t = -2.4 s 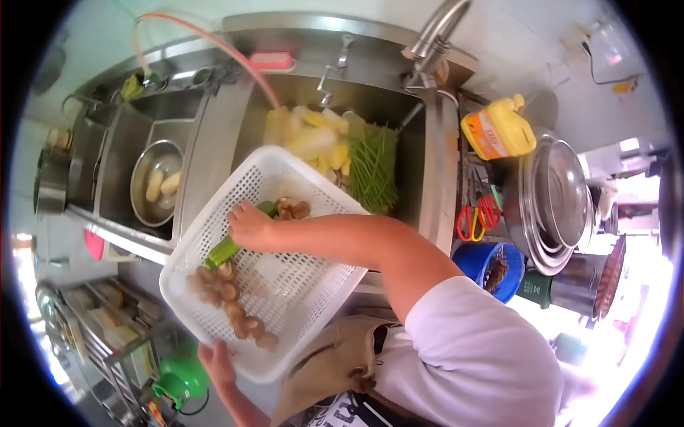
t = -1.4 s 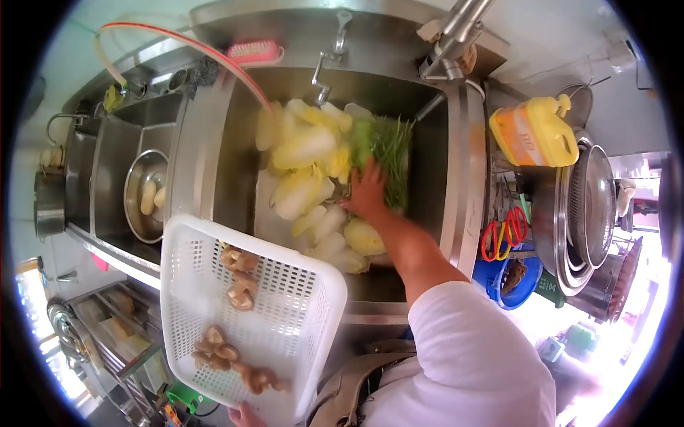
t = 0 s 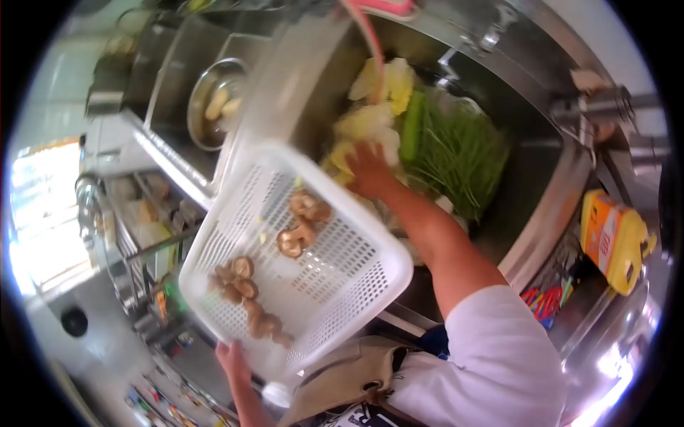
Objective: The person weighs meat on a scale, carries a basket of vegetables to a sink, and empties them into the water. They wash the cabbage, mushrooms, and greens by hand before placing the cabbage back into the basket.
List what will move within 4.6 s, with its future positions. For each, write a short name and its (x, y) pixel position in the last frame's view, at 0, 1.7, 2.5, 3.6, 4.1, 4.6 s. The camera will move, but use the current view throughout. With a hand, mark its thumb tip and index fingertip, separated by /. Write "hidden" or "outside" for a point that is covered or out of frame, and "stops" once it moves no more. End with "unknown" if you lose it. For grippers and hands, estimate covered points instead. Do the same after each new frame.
white perforated plastic basket: (289, 265) (240, 237) (241, 246) (173, 182) (175, 177) (159, 163)
peeled potato: (231, 107) (231, 107) (231, 107) (229, 107) (232, 117) (380, 147)
bunch of brown mushrooms: (248, 294) (241, 207) (201, 240) (149, 204) (148, 190) (130, 173)
pale yellow cabbage leaves: (366, 133) hidden hidden hidden hidden (332, 198)
left hand: (236, 343)/(233, 333) (186, 272)/(190, 259) (187, 263)/(190, 251) (141, 239)/(143, 231) (134, 216)/(135, 212) (133, 202)/(136, 197)
right hand: (351, 183)/(352, 154) (396, 263)/(402, 248) (262, 307)/(268, 298) (219, 112)/(223, 103) (200, 128)/(221, 115) (335, 136)/(364, 140)

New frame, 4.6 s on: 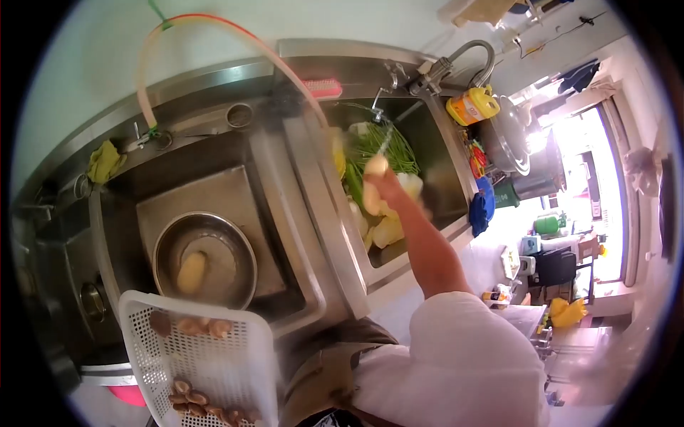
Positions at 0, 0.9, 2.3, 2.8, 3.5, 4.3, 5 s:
white perforated plastic basket: (203, 368) (217, 376) (154, 335) (168, 327) (204, 349) (213, 330) (419, 190)
peeled potato: (191, 272) (181, 274) (390, 201) (398, 196) (392, 199) (392, 199) hidden
bunch of brown mushrooms: (198, 401) (215, 409) (255, 287) (344, 309) stops
left hand: outside/(220, 423) outside (169, 392)/(155, 392) (187, 400)/(173, 400) outside outside (196, 190)/(192, 188)
right hand: (366, 176)/(371, 171) (190, 274)/(181, 261) (400, 202)/(400, 205) (403, 204)/(397, 203) (396, 253)/(393, 240) (312, 287)/(293, 289) (455, 245)/(442, 236)

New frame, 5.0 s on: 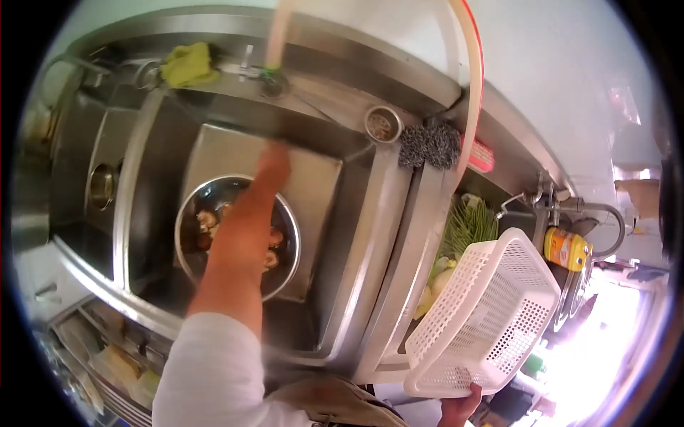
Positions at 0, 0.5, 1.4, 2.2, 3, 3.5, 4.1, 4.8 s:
white perforated plastic basket: (486, 318) (485, 312) (465, 261) (478, 267) (468, 255) (474, 258) (452, 259) (458, 262)
bunch of brown mushrooms: (214, 226) (253, 243) (236, 235) stops
left hand: (285, 155)/(281, 149) (241, 223)/(245, 202) (429, 249)/(422, 239) (468, 269)/(460, 273) (440, 241)/(428, 241) (433, 284)/(419, 271) (410, 280)/(398, 280) (411, 269)/(402, 274)
right hand: (476, 384)/(471, 365) (491, 363)/(491, 353) (485, 279)/(484, 276) (491, 266)/(484, 269) (487, 270)/(483, 270) (477, 264)/(482, 249) (465, 267)/(462, 250) (472, 239)/(469, 228)

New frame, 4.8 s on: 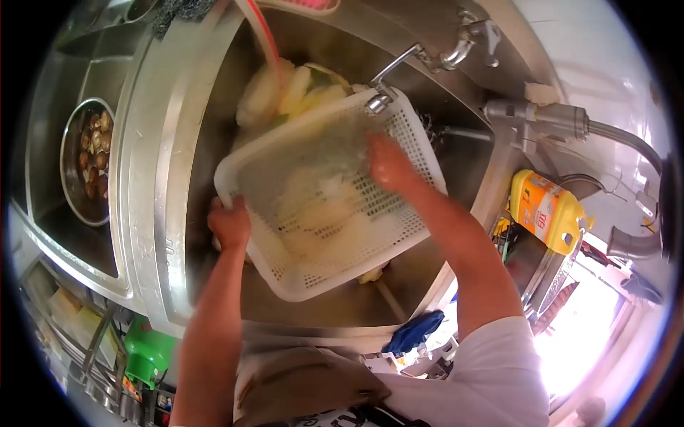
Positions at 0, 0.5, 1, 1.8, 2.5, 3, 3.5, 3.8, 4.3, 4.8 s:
white perforated plastic basket: (329, 194) (326, 196) (482, 308) (417, 416) outside outside (102, 307) (56, 245) (25, 224) (41, 187)
left hand: (234, 194)/(226, 199) (232, 220)/(233, 219) outside/(562, 394) (223, 418)/(210, 403) (137, 380)/(120, 363) (151, 417)/(132, 402) (145, 411)/(131, 379) (73, 347)/(69, 325) (35, 297)/(35, 280) (45, 275)/(43, 259)
right hand: (368, 162)/(368, 145) (272, 227)/(271, 210) (498, 376)/(495, 369) outside outside outside outside (158, 426)/(144, 413) (192, 363)/(199, 352) (221, 366)/(236, 357)

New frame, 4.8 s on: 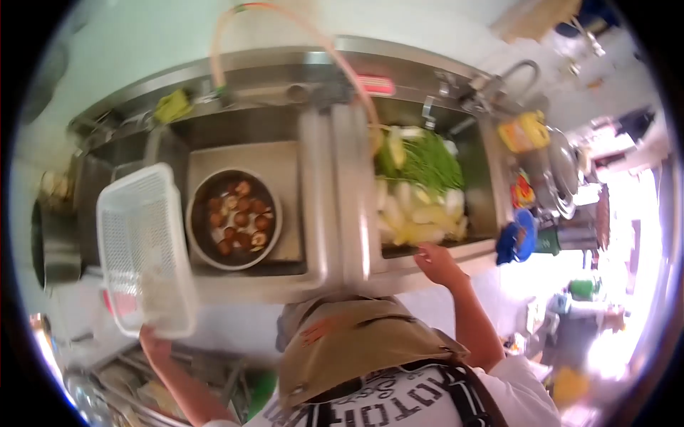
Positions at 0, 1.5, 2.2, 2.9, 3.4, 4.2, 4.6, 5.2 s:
white perforated plastic basket: (146, 251) (370, 193) (347, 162) (342, 180) (352, 189) stops
pale yellow cabbage leaves: (419, 216) (419, 216) (419, 216) (419, 216) (401, 210) (397, 219) (404, 211) (416, 213)
left hand: (154, 332)/(151, 317) (347, 302)/(340, 298) (180, 85)/(181, 91) (405, 227)/(392, 210) (442, 213)/(440, 204) (428, 193)/(423, 196) (433, 192)/(429, 195) (430, 190)/(428, 192)
right hand: (418, 257)/(422, 252) (435, 156)/(425, 151) (407, 150)/(403, 150) (441, 189)/(431, 185) (433, 199)/(436, 191) (423, 192)/(424, 192) (432, 189)/(429, 188) (434, 180)/(430, 191)

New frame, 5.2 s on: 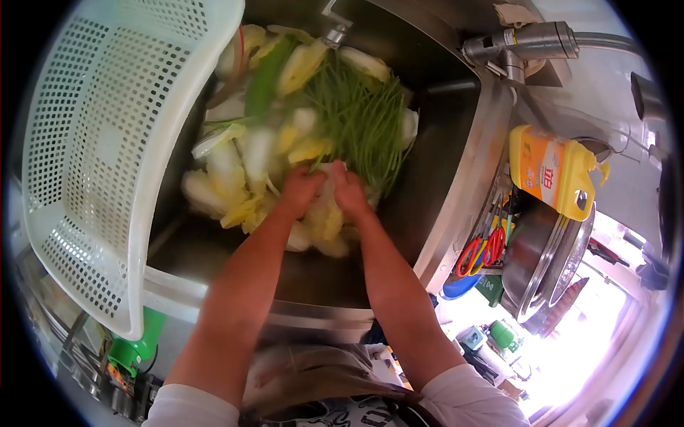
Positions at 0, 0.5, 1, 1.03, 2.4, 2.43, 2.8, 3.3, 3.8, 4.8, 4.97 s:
pale yellow cabbage leaves: (294, 197) (293, 195) (308, 203) (305, 200) hidden hidden (275, 212) (293, 196) (288, 204) (277, 207) (279, 203)
left hand: (321, 175)/(322, 176) (318, 179)/(318, 178) (339, 180)/(333, 180) (339, 180)/(332, 180) (291, 254)/(288, 238) (290, 250)/(287, 234) (299, 204)/(301, 193) (276, 193)/(272, 184) (266, 194)/(265, 194) (284, 191)/(288, 181) (264, 184)/(260, 175)
right hand: (339, 161)/(333, 175) (331, 166)/(329, 179) (348, 177)/(351, 166) (352, 176)/(353, 164) (300, 171)/(305, 170) (303, 169)/(308, 169) (305, 177)/(311, 180) (326, 191)/(333, 177) (322, 184)/(326, 171) (296, 173)/(300, 165) (308, 219)/(309, 207)

